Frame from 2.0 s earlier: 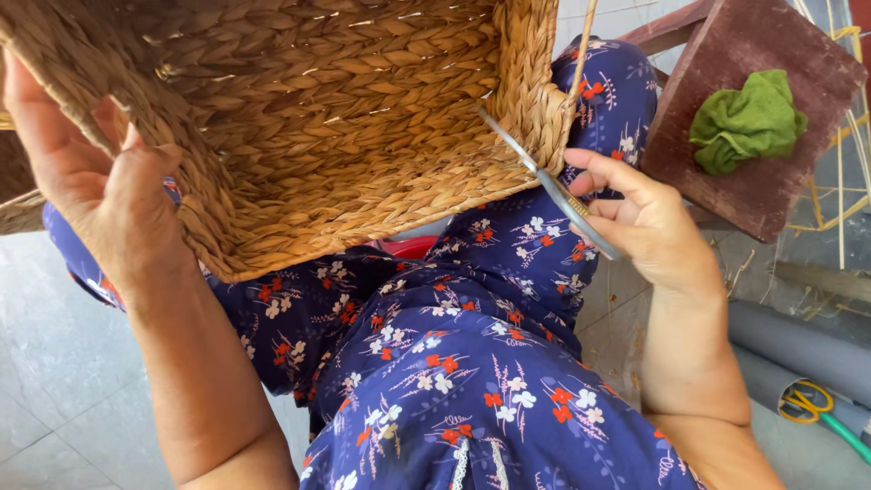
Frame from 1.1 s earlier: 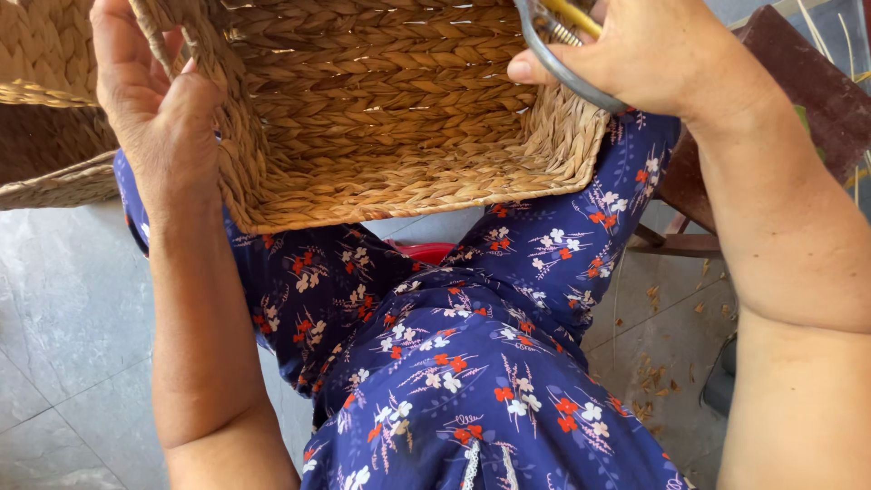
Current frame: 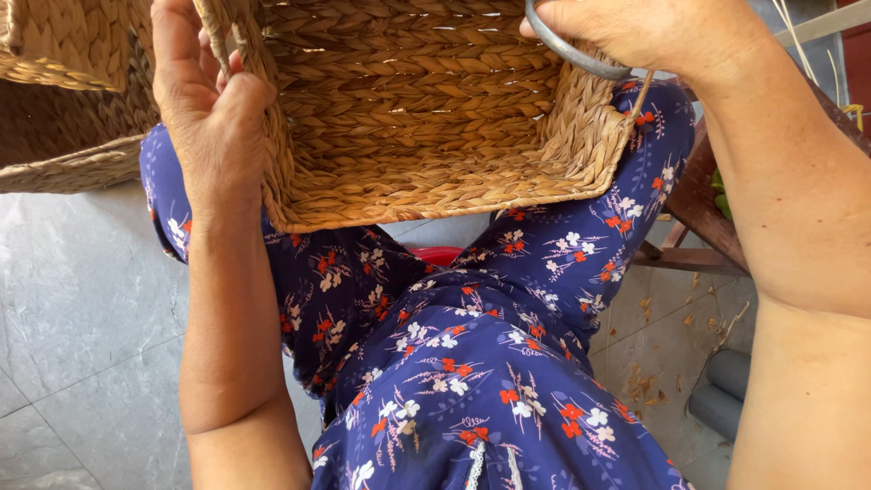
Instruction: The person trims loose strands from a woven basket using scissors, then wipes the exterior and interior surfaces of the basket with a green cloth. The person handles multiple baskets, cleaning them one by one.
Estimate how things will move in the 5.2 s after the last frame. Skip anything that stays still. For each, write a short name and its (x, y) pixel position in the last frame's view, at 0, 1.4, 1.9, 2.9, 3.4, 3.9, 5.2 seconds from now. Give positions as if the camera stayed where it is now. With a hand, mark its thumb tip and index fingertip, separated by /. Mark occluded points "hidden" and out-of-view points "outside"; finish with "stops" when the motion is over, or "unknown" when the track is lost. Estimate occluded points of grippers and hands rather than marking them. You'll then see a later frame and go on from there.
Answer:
large woven basket: (415, 88) (360, 76) (359, 71) (398, 108) (392, 109) (405, 109) (554, 50)
metal scissors: (561, 30) (862, 160) (714, 133) (755, 137) stops
left hand: (253, 78)/outside (175, 96)/(142, 41) (157, 98)/(115, 23) (205, 97)/(149, 5) (219, 94)/(174, 27) (210, 108)/(154, 24) (491, 228)/(523, 245)
right hand: (540, 8)/(541, 25) (860, 104)/(848, 105) (745, 98)/(753, 93) (586, 107)/(585, 89) (485, 52)/(489, 49) (746, 54)/(748, 41) outside

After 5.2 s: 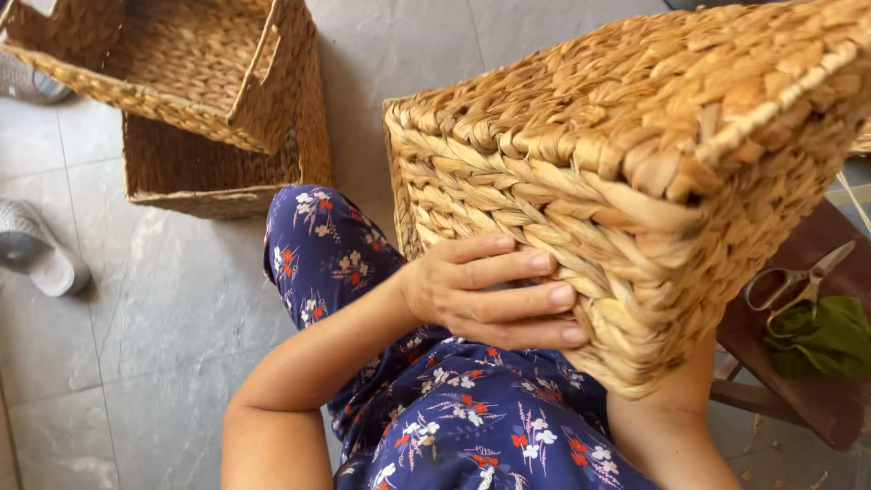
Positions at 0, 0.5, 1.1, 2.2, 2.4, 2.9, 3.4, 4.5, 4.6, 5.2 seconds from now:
large woven basket: (612, 177) (516, 71) (97, 56) (194, 100) stops
small woven basket: hidden (452, 231) (452, 231) (445, 168) (449, 153) (462, 153) (470, 164) (477, 169) (473, 173) (470, 151)
green cloth: (821, 338) (821, 338) (821, 338) (821, 338) (821, 338) (821, 338) (821, 338) (791, 281) (788, 275) (457, 218)
left hand: (542, 303)/(568, 317) (321, 79)/(274, 12) outside (396, 174)/(385, 194) (409, 150)/(389, 162) (377, 147)/(365, 115) (405, 205)/(370, 153) (417, 219)/(399, 172) (422, 216)/(403, 171) (359, 166)/(350, 133)
right hand: (731, 127)/(728, 84) (754, 113)/(764, 63) (573, 110)/(561, 99) (514, 180)/(493, 196) (526, 150)/(495, 168) (559, 141)/(551, 147) (506, 223)/(535, 178) unknown

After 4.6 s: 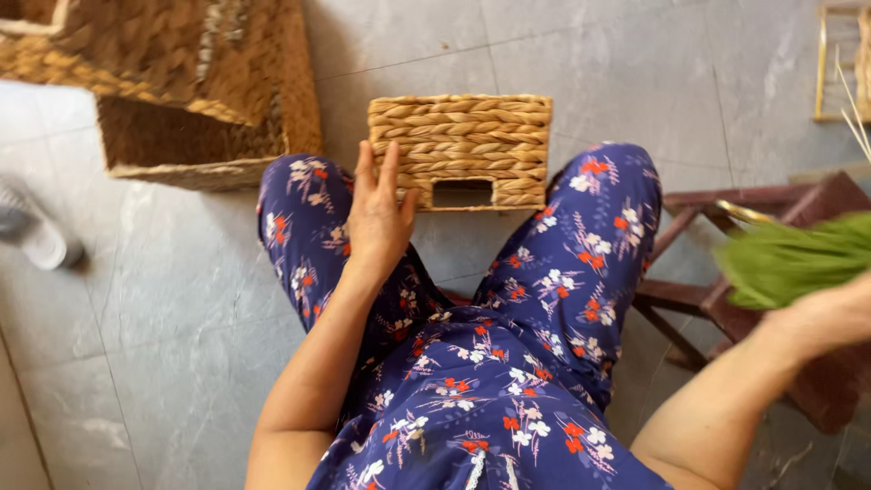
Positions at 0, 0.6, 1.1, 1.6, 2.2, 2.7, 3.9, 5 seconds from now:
large woven basket: (102, 41) (102, 41) (102, 41) (102, 41) (102, 41) (102, 41) (102, 41) outside
small woven basket: (460, 152) (451, 126) (438, 108) (423, 114) (432, 112) (442, 113) (453, 116) (489, 91)
metal scissors: (746, 214) (746, 214) (746, 214) (746, 214) (606, 118) outside (832, 292) (832, 292)
green cloth: (796, 259) (448, 195) (463, 122) (440, 126) (451, 129) (460, 120) (452, 136) (612, 49)
left hand: (414, 191)/(392, 143) (344, 138)/(332, 102) (408, 161)/(385, 91) (386, 172)/(416, 118) (404, 170)/(430, 116) (418, 158)/(440, 106) (300, 67)/(287, 39) (76, 101)/outside
right hand: outside (442, 208)/(449, 182) (427, 125)/(444, 102) (599, 108)/(611, 109) (544, 183)/(553, 171) (783, 245)/(831, 239) (466, 175)/(445, 127) (595, 67)/(632, 35)

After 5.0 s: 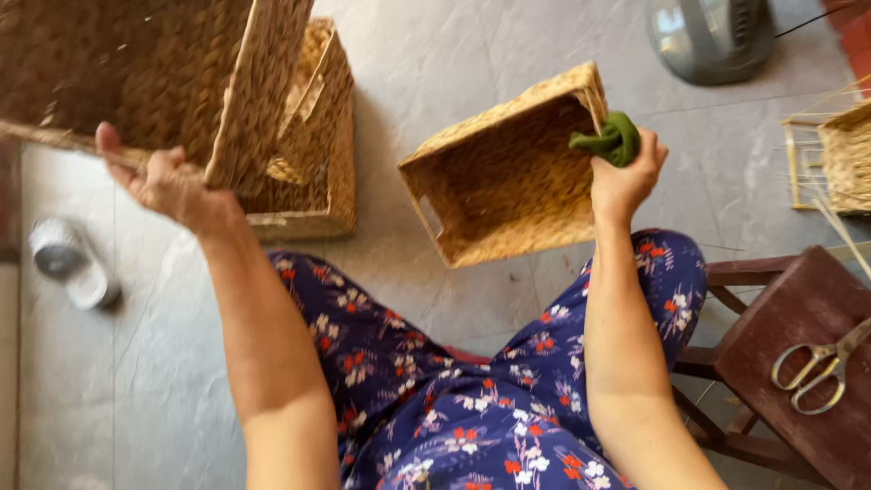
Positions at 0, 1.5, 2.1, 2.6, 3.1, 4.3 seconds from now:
large woven basket: (143, 75) (498, 180) (491, 216) (488, 243) (496, 251) (481, 249)
green cloth: (611, 140) (696, 185) (629, 198) (579, 197) (603, 183) (623, 225)
left hand: (172, 158)/(96, 127) (324, 164)/(334, 143) (390, 170)/(392, 132) (348, 162)/(370, 159) (361, 182)/(371, 216) (369, 166)/(377, 199)
right hand: (597, 154)/(626, 131) (660, 184)/(695, 168) (614, 201)/(624, 186) (565, 203)/(591, 201) (603, 187)/(601, 184) (605, 255)/(611, 232)

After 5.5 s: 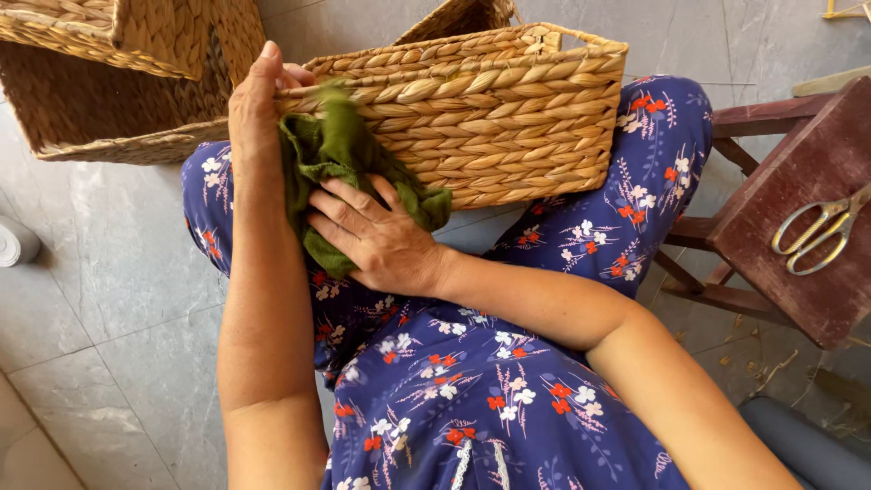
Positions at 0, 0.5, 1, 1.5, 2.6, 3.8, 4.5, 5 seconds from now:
large woven basket: (456, 122) (453, 125) (454, 116) (453, 124) (496, 113) (477, 115) (460, 123) (456, 125)
green cloth: (347, 170) (562, 124) (405, 157) (523, 141) (396, 107) (497, 101) (510, 136) (322, 133)
left hand: (266, 54)/(288, 96) (287, 46)/(315, 74) (266, 55)/(294, 83) (288, 49)/(315, 73) (292, 28)/(331, 50) (318, 30)/(341, 53) (285, 48)/(313, 66) (245, 41)/(286, 78)
right hand: (359, 249)/(321, 217) (571, 158)/(568, 111) (398, 211)/(357, 181) (448, 196)/(457, 118) (356, 170)/(322, 119) (483, 178)/(505, 111) (520, 181)/(520, 143) (345, 199)/(315, 155)

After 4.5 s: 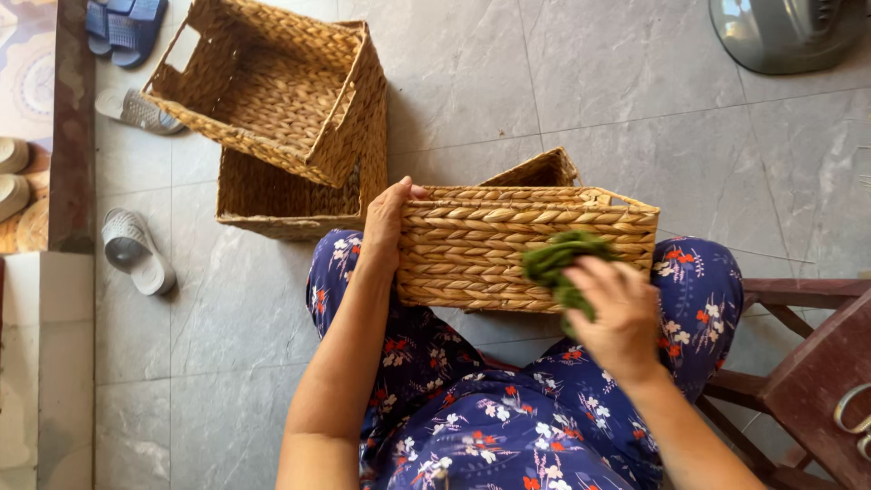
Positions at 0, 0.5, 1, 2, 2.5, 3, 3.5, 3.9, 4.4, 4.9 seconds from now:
green cloth: (565, 265) (417, 237) (660, 232) (541, 213) (544, 241) (434, 272) (601, 267) (438, 243) (647, 229) (432, 216)
left hand: (406, 179)/(421, 192) (382, 171)/(400, 197) (399, 177)/(415, 197) (394, 174)/(412, 201) (395, 177)/(409, 201) (399, 171)/(415, 194) (408, 175)/(423, 197) (403, 171)/(423, 189) (416, 174)/(428, 185) (386, 166)/(424, 184)
right hand: (570, 305)/(573, 272) (420, 290)/(409, 251) (633, 248)/(663, 224) (514, 264)/(517, 234) (544, 287)/(542, 251) (444, 325)/(431, 303) (598, 308)/(589, 282) (444, 299)/(428, 269) (624, 265)/(631, 242) (444, 275)/(425, 248)

